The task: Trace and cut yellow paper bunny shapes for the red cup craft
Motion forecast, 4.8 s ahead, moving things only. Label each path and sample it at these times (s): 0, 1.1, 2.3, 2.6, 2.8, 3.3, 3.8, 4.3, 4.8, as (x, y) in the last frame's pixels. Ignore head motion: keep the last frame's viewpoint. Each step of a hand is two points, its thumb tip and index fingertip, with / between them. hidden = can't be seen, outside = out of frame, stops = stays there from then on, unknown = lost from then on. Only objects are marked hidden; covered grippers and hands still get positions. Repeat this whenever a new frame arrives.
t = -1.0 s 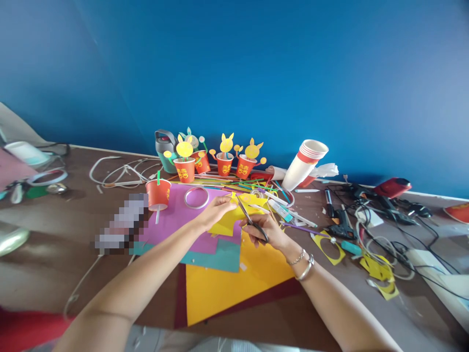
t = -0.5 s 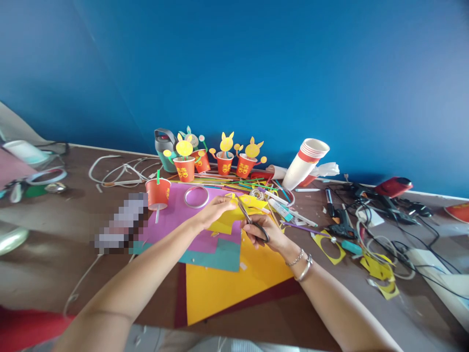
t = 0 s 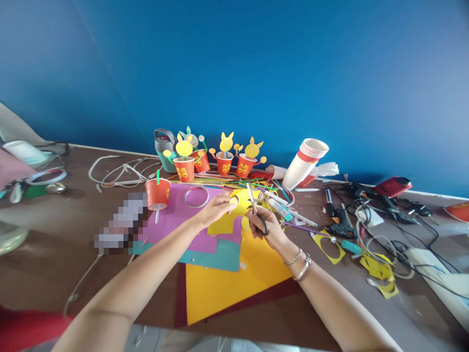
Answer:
black-handled scissors: (255, 210) (249, 217) (250, 216) (249, 216) (249, 216) (248, 217) stops
small yellow paper cutout: hidden (242, 205) (241, 205) (240, 202) (238, 201) (236, 200) stops
right hand: (247, 215)/(250, 220) (236, 223)/(241, 224) (240, 222)/(245, 226) (240, 223)/(244, 226) (240, 224)/(244, 226) (239, 224)/(244, 228) stops

